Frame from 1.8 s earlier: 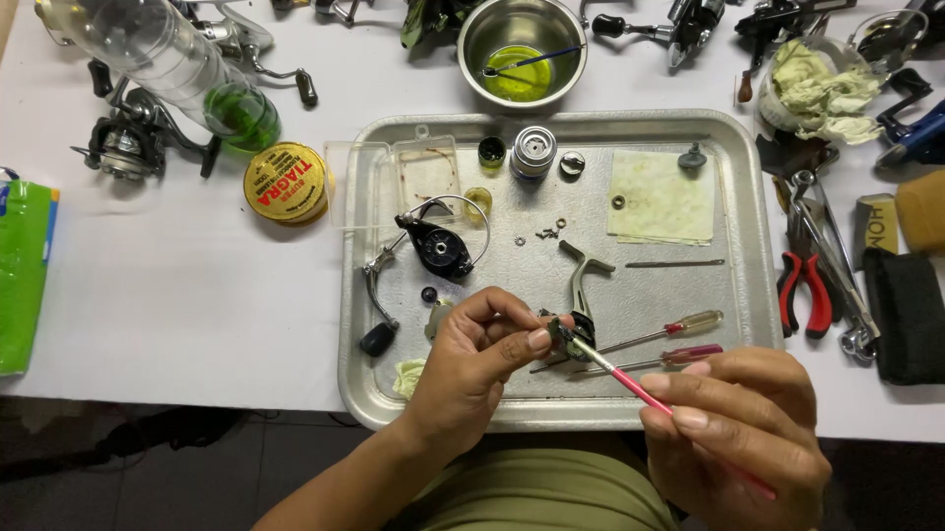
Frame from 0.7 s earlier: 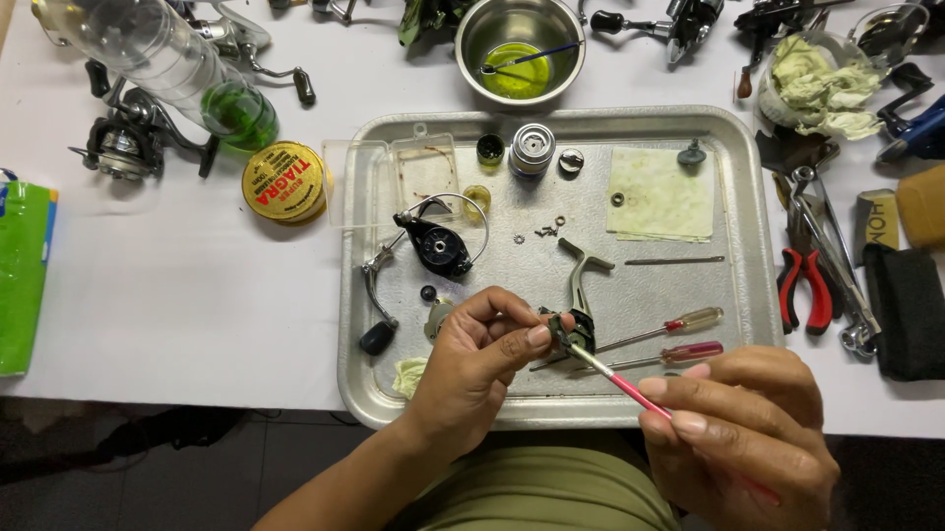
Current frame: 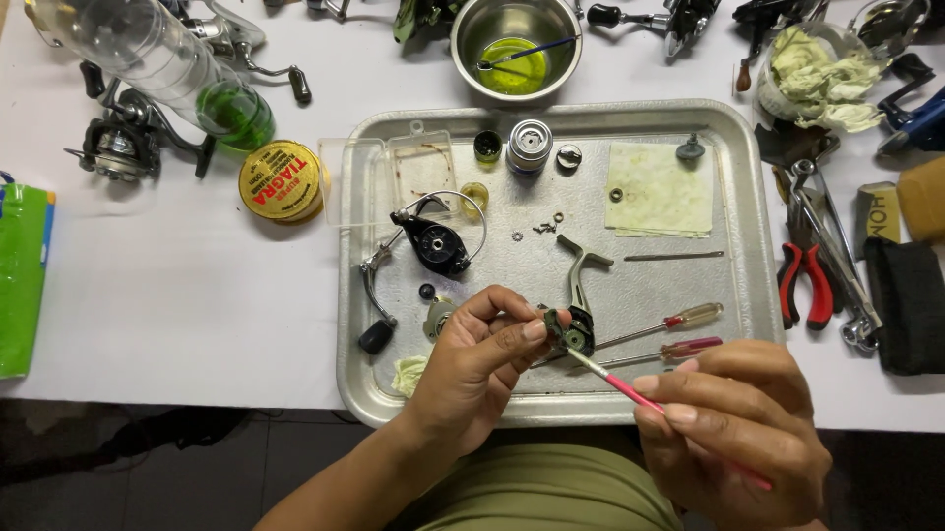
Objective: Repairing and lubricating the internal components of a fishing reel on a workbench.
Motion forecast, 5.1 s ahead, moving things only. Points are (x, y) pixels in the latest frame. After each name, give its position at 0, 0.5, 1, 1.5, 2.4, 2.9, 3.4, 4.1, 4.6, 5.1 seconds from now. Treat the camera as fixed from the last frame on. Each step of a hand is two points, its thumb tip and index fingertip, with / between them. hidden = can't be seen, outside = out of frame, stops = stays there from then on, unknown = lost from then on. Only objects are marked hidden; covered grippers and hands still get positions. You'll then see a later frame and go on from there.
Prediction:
pink-handled brush: (664, 414) (655, 419) (702, 309) (696, 312) (664, 388) (664, 404) (698, 184) (489, 130) (507, 119) (541, 97)
small metal slider block: (554, 323) (555, 322) (566, 338) (569, 343) (562, 334) (559, 331) (496, 310) (469, 299) stops
left hand: (541, 330)/(526, 321) (543, 330)/(528, 321) (552, 338)/(539, 328) (558, 341)/(541, 333) (550, 333)/(534, 326) (547, 332)/(534, 324) (484, 317)/(464, 304) (457, 306)/(438, 298) stops
right hand: (647, 411)/(685, 417) (639, 417)/(677, 428) (723, 314)/(774, 284) (704, 317)/(764, 298) (663, 406)/(690, 413) (659, 419)/(679, 425) (677, 190)/(736, 170) (492, 131)/(495, 127) (499, 115)/(509, 107) (537, 75)/(559, 66)

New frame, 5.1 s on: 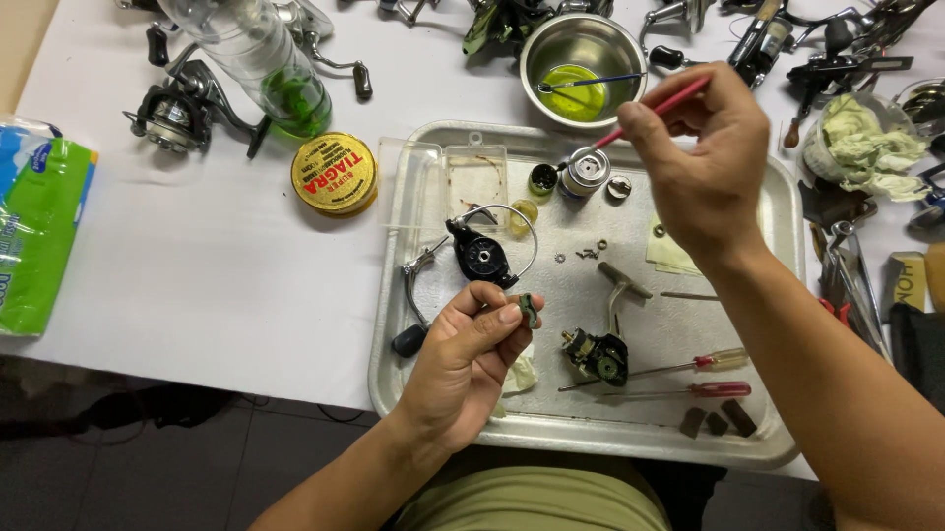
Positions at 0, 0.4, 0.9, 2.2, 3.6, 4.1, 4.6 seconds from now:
pink-handled brush: (626, 128) (730, 265) (688, 295) (659, 418) (675, 430) (730, 423) (840, 102)
small metal slider block: (527, 310) (551, 319) (578, 338) (576, 338) (580, 339) (558, 329) (519, 353)
left hand: (514, 314)/(497, 304) (539, 321)/(518, 313) (565, 341)/(547, 327) (565, 338)/(546, 322) (566, 345)/(538, 328) (548, 339)/(520, 319) (512, 362)/(490, 356)
right hand: (626, 107)/(650, 101) (734, 272)/(775, 244) (682, 305)/(723, 288) (660, 437)/(666, 436) (681, 456)/(683, 443) (737, 441)/(785, 449) (856, 87)/(838, 94)

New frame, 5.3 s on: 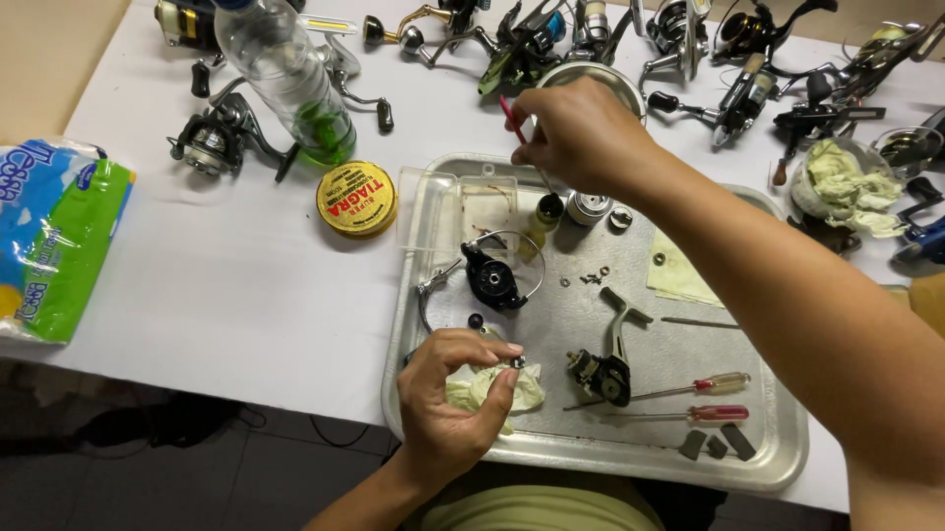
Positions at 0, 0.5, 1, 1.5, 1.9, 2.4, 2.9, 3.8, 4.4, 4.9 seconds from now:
pink-handled brush: (526, 148) (509, 165) (506, 172) (515, 174) stops
small metal slider block: (517, 361) (509, 358) (482, 331) (497, 330) (537, 335) (658, 374) (668, 373) (683, 372) (698, 380) (733, 412)
left hand: (511, 369)/(491, 367) (505, 366)/(484, 356) (471, 336)/(446, 311) (492, 338)/(456, 312) (528, 340)/(519, 326) (635, 381)/(698, 305) (677, 371)/(745, 299) (682, 370)/(714, 283) (633, 387)/(657, 358) (533, 396)/(525, 408)
right hand: (518, 159)/(516, 132) (506, 179)/(504, 159) (506, 189)/(500, 155) (511, 162)/(518, 144) (651, 248)/(649, 254) (680, 383)/(672, 370) (678, 382)/(682, 372) (678, 377)/(678, 369) (707, 394)/(717, 386) (746, 429)/(757, 421)

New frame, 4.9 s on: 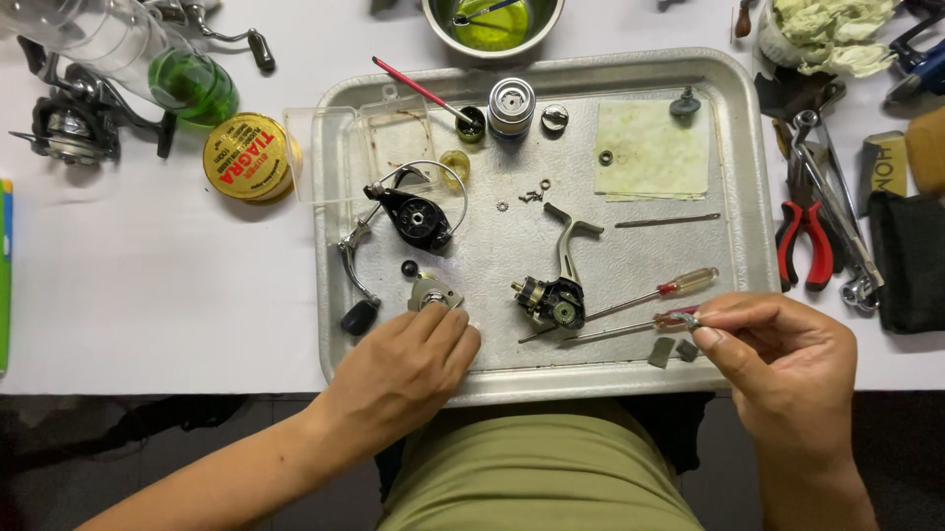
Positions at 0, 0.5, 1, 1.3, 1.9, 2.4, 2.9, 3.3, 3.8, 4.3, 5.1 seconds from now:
small metal slider block: (684, 319) (674, 322) (658, 326) (633, 325) (599, 299) (607, 296) (600, 305) (605, 305) (601, 315) (533, 280) (530, 292)
open reel body with foot: (560, 291) (560, 291) (560, 291) (560, 293) (565, 279) (582, 283) (580, 288) (582, 291) (585, 300) (516, 263) (520, 274)
crumpled pale tissue: hidden (507, 358) (511, 363) (511, 363) (511, 363) (511, 363) (511, 363) (511, 363) (511, 363) (511, 363) (609, 354)
left hand: (461, 341)/(456, 355) (498, 353)/(484, 365) (548, 338)/(546, 266) (536, 327)/(541, 287) (566, 327)/(545, 295) (589, 310)/(559, 317) (572, 323)/(554, 311) (577, 338)/(561, 312) (571, 345)/(561, 311) (504, 315)/(491, 263) (510, 317)/(505, 283)
right hand: (698, 335)/(710, 324) (689, 337)/(701, 329) (668, 338)/(675, 336) (642, 332)/(648, 335) (614, 310)/(616, 316) (614, 304)/(620, 313) (613, 310)/(614, 313) (620, 308)/(623, 305) (614, 319)/(624, 310) (565, 360)/(563, 332) (651, 365)/(624, 357)

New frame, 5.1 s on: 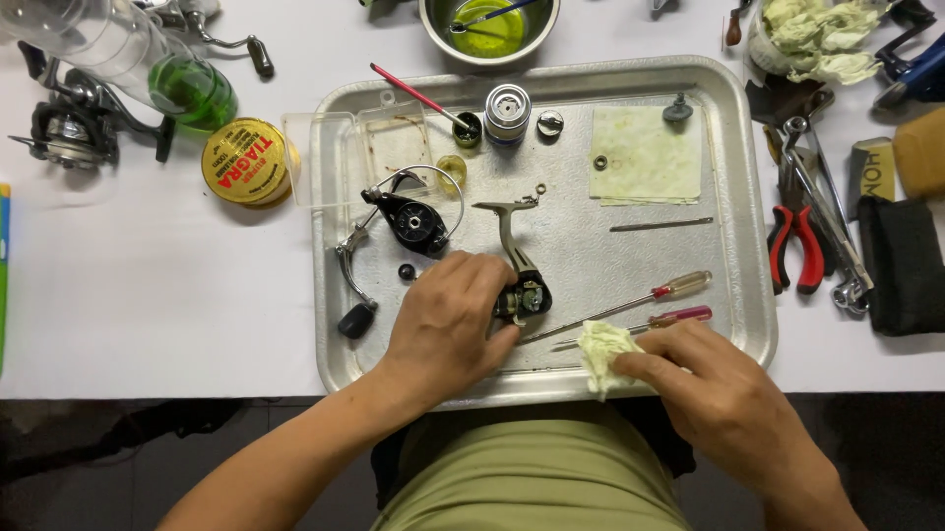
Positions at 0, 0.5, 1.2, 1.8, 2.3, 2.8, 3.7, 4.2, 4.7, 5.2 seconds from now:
crumpled pale tissue: (607, 357) (655, 357) (614, 374) (531, 381) (504, 395) (472, 360) hidden hidden (447, 348) (447, 348)
thin metal shaft: (661, 224) (661, 224) (661, 224) (661, 224) (661, 224) (661, 224) (661, 224) (618, 222) (631, 197) (456, 304)
left hand: (509, 321)/(504, 288) (557, 343)/(525, 290) (557, 379)/(620, 325) (566, 379)/(597, 325) (535, 406)/(559, 342) (466, 359)/(487, 375) (425, 350)/(443, 361) (475, 374)/(483, 367) (383, 345)/(412, 369) (525, 324)/(509, 322)
right hand: (648, 369)/(621, 361) (677, 375)/(659, 372) (641, 382)/(608, 354) (557, 394)/(550, 368) (531, 403)/(523, 382) (508, 412)/(506, 404) (631, 241)/(649, 225) (654, 203)/(655, 219) (638, 200)/(643, 189) (503, 309)/(516, 307)

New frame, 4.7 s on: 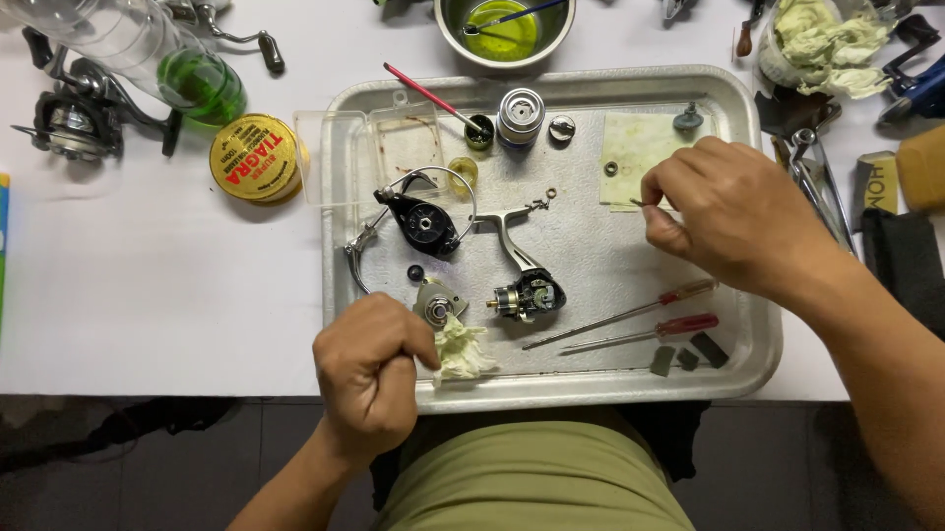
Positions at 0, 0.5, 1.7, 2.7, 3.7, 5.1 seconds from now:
pink-handled brush: (433, 96) (433, 96) (405, 41) (487, 92) (610, 106) (636, 310)
thin metal shaft: (651, 205) (503, 310) (338, 288) (359, 286) (409, 268) (502, 307)
left hand: (403, 348)/(432, 373) (546, 329)/(530, 327) (366, 269)/(372, 264) (356, 255)/(360, 255) (406, 237)/(406, 237) (493, 256)/(482, 259)
right hand: (651, 207)/(656, 196) (527, 315)/(538, 312) (402, 52)/(382, 21) (484, 111)/(484, 97) (602, 106)/(636, 79) (634, 316)/(679, 299)

